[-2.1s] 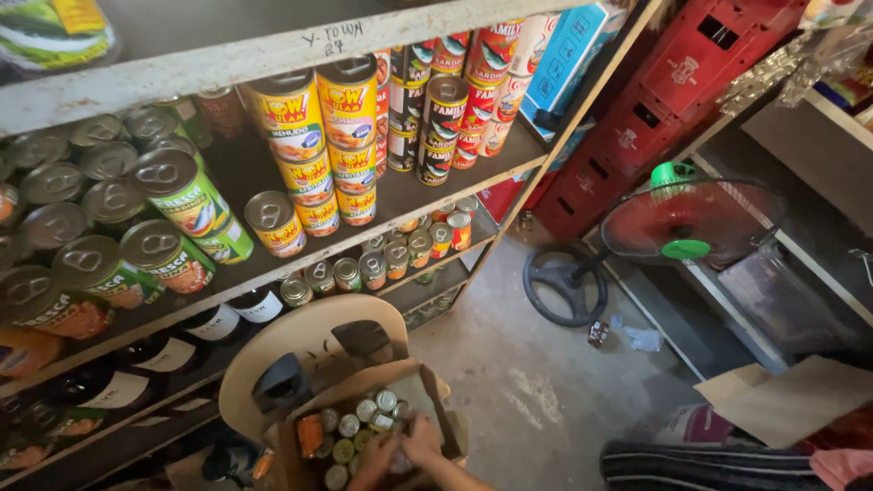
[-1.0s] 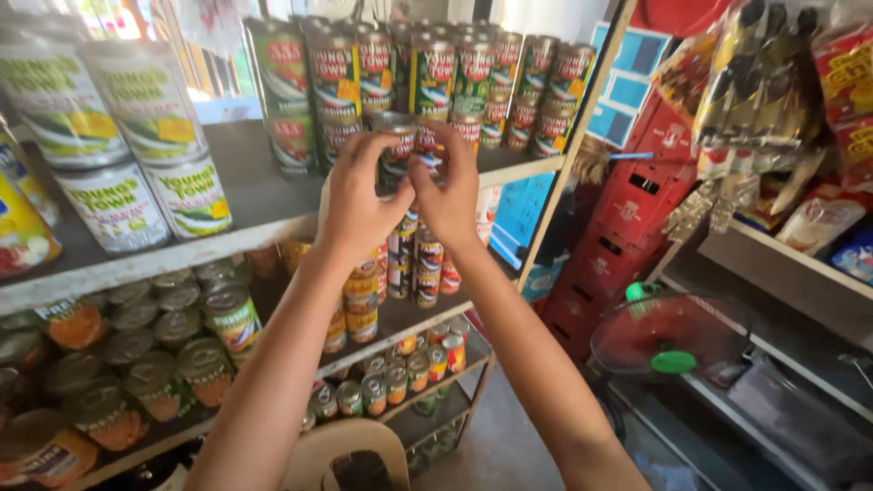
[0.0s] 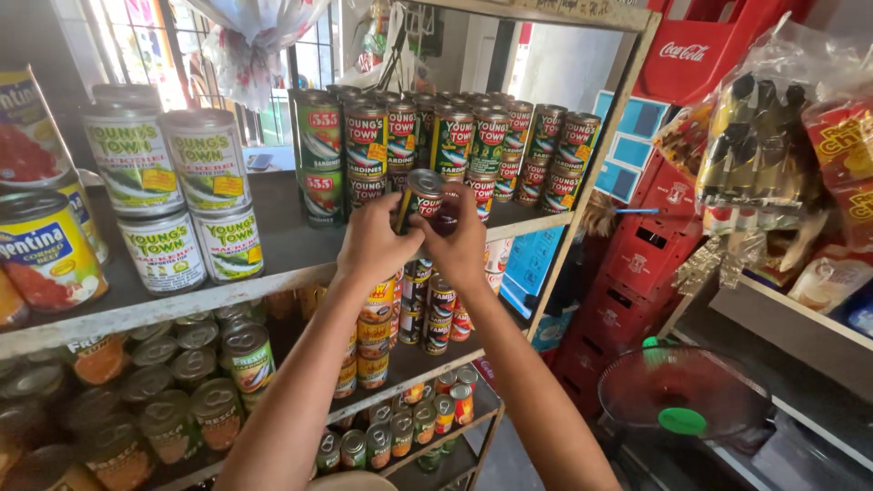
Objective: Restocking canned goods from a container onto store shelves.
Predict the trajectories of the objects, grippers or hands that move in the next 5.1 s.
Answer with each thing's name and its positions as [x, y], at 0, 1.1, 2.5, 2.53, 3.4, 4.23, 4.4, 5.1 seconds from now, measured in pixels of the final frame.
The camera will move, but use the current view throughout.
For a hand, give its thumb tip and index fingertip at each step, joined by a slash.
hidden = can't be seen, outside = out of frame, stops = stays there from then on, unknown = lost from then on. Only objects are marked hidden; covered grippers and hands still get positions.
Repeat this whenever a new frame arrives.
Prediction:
Young's Town sardine can, green and yellow label: [423, 199] [419, 388] hidden hidden outside hidden hidden hidden
left hand: [419, 222]/[410, 203] [410, 418]/[399, 384] outside outside outside outside outside [376, 359]/[370, 324]
right hand: [414, 219]/[441, 189] [412, 401]/[431, 371] outside outside outside outside outside [398, 383]/[411, 330]

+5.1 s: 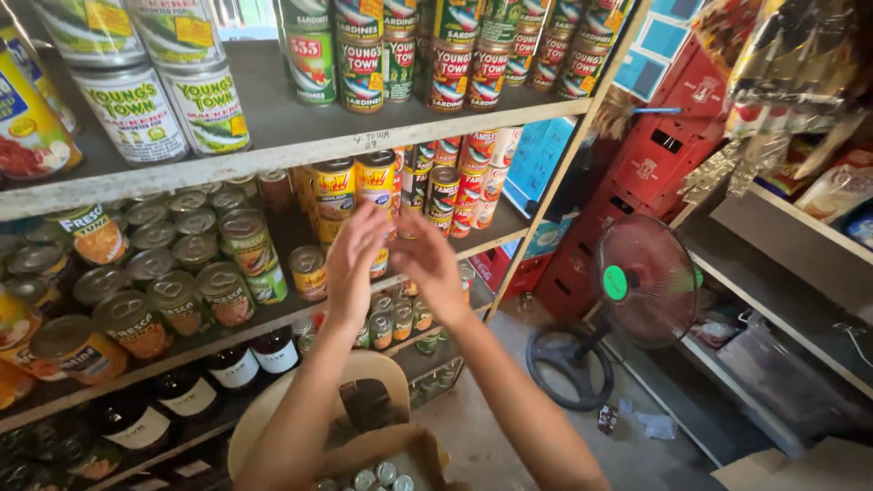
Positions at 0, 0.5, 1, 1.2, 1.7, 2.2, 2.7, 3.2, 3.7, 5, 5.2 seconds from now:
Young's Town sardine can, green and yellow label: [458, 18] [458, 18] outside outside [394, 196] [362, 398] [379, 483] hidden hidden hidden hidden
left hand: [375, 237]/[367, 206] [471, 51]/[446, 4] [470, 6]/outside [466, 12]/outside [393, 217]/[368, 187] [363, 404]/[353, 394] [386, 479]/[380, 487] [391, 475]/[387, 482] [385, 468]/[389, 481] [458, 130]/[457, 116] [462, 106]/[456, 97]
right hand: [398, 261]/[409, 212] [470, 55]/[506, 9] [456, 15]/outside [459, 18]/outside [394, 229]/[411, 192] [365, 416]/[369, 390] outside/[376, 482] outside outside/[375, 487] [464, 134]/[468, 104] [468, 110]/[475, 78]

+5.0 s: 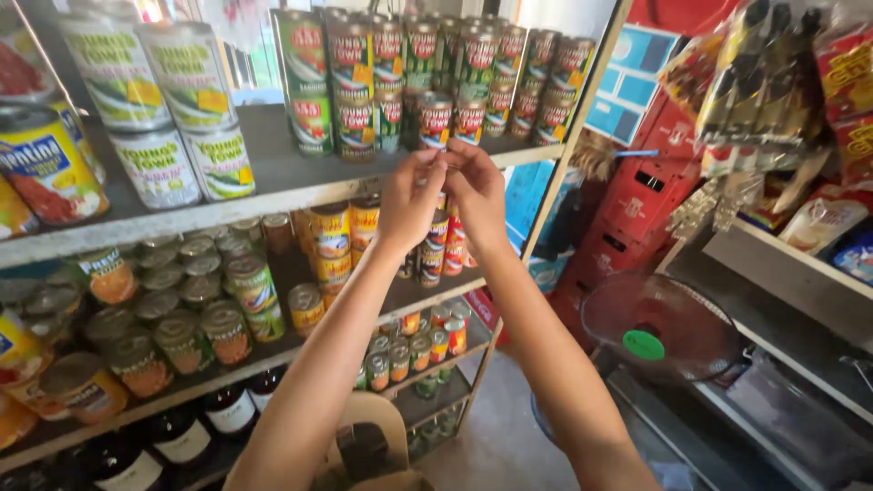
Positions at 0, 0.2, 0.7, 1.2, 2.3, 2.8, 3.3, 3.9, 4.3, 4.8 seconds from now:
Young's Town sardine can, red label: [434, 120] [434, 120] [430, 109] [427, 114] [386, 346] [363, 487] outside hidden hidden hidden
left hand: [439, 166]/[439, 155] [442, 146]/[438, 139] [444, 132]/[430, 111] [438, 118]/[433, 122] [382, 359]/[369, 333] [361, 482]/[355, 469] outside outside [373, 481]/[374, 472] [425, 323]/[413, 297]
right hand: [445, 170]/[448, 145] [449, 150]/[454, 123] [438, 144]/[450, 115] [426, 137]/[435, 117] [384, 362]/[408, 328] outside/[371, 472] outside outside outside/[366, 475] [416, 321]/[416, 296]

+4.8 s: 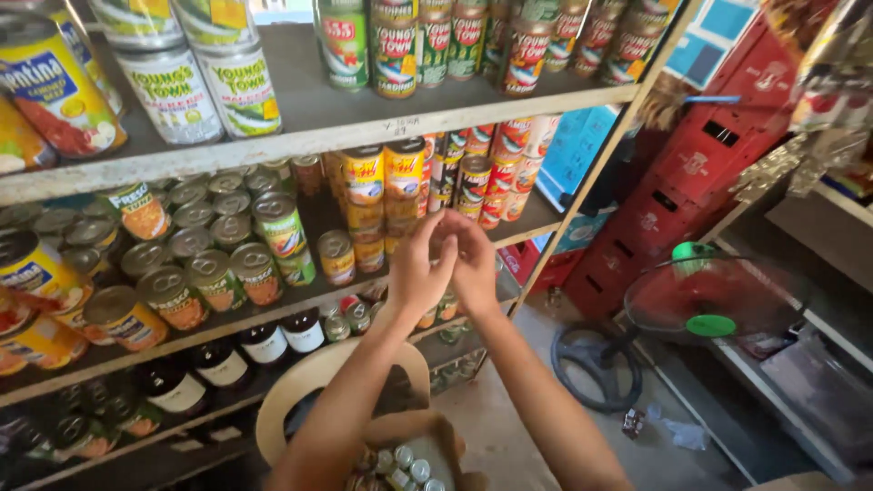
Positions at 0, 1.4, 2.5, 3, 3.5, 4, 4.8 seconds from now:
Young's Town sardine can, green label: [539, 10] outside [408, 216] [372, 383] [366, 480] outside hidden
left hand: [452, 238]/[441, 212] [534, 15]/outside [401, 234]/[392, 210] [367, 396]/[365, 385] [377, 470]/[359, 460] [376, 483]/[386, 484] [401, 377]/[399, 368]
right hand: [442, 239]/[444, 214] [516, 45]/outside [405, 245]/[431, 223] [376, 397]/[388, 384] outside/[380, 483] outside [398, 377]/[394, 363]

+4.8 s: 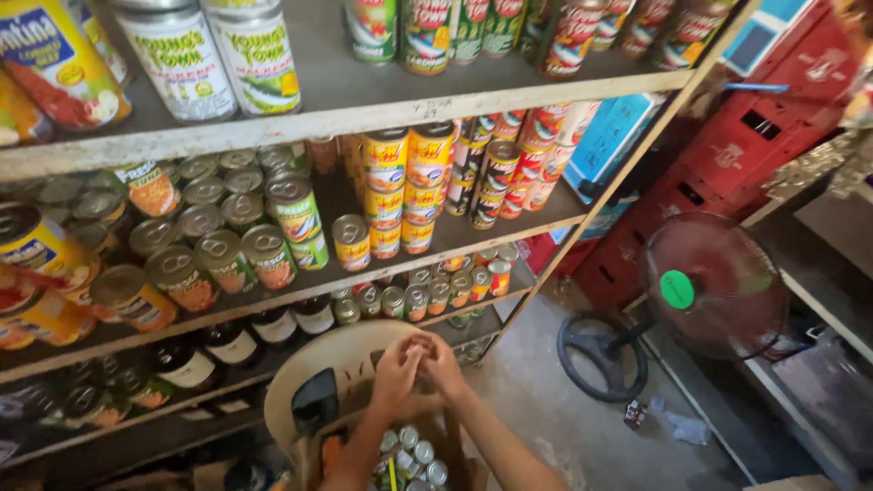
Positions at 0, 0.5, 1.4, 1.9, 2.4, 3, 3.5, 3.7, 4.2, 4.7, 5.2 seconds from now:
Young's Town sardine can, red label: [570, 38] [570, 38] [576, 4] outside [593, 42] [411, 361] [383, 463] [382, 470] hidden hidden hidden
left hand: [419, 348]/[417, 340] [543, 141]/[544, 114] [583, 28]/[570, 6] [609, 13]/outside [598, 77]/outside [421, 378]/[399, 352] [395, 453]/[382, 440] [393, 452]/[384, 443] [389, 452]/[388, 448] [416, 401]/[401, 386] [538, 258]/[518, 217]
right hand: [415, 348]/[412, 334] [525, 140]/[531, 111] [571, 41]/outside [595, 6]/outside [571, 57]/[618, 12] [410, 364]/[422, 353] [367, 484]/[371, 467] [370, 472]/[370, 456] [377, 472]/[373, 460] [401, 400]/[398, 383] [508, 245]/[516, 214]

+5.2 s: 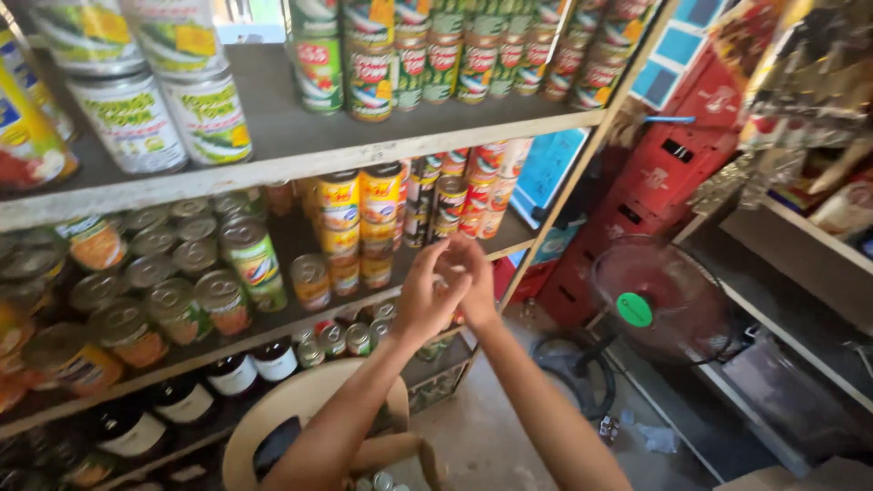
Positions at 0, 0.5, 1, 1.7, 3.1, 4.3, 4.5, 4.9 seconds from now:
Young's Town sardine can with orange price tag: [625, 19] [625, 19] outside outside [363, 383] hidden hidden hidden
left hand: [468, 278]/[446, 241] [603, 93]/[581, 46] [620, 37]/outside [632, 32]/outside [373, 395]/[367, 382] outside [349, 490]/outside [400, 394]/[393, 381]
right hand: [444, 269]/[449, 239] [574, 78]/[613, 41] [606, 35]/[652, 0] [605, 22]/outside [372, 393]/[381, 373] outside outside [390, 397]/[384, 381]

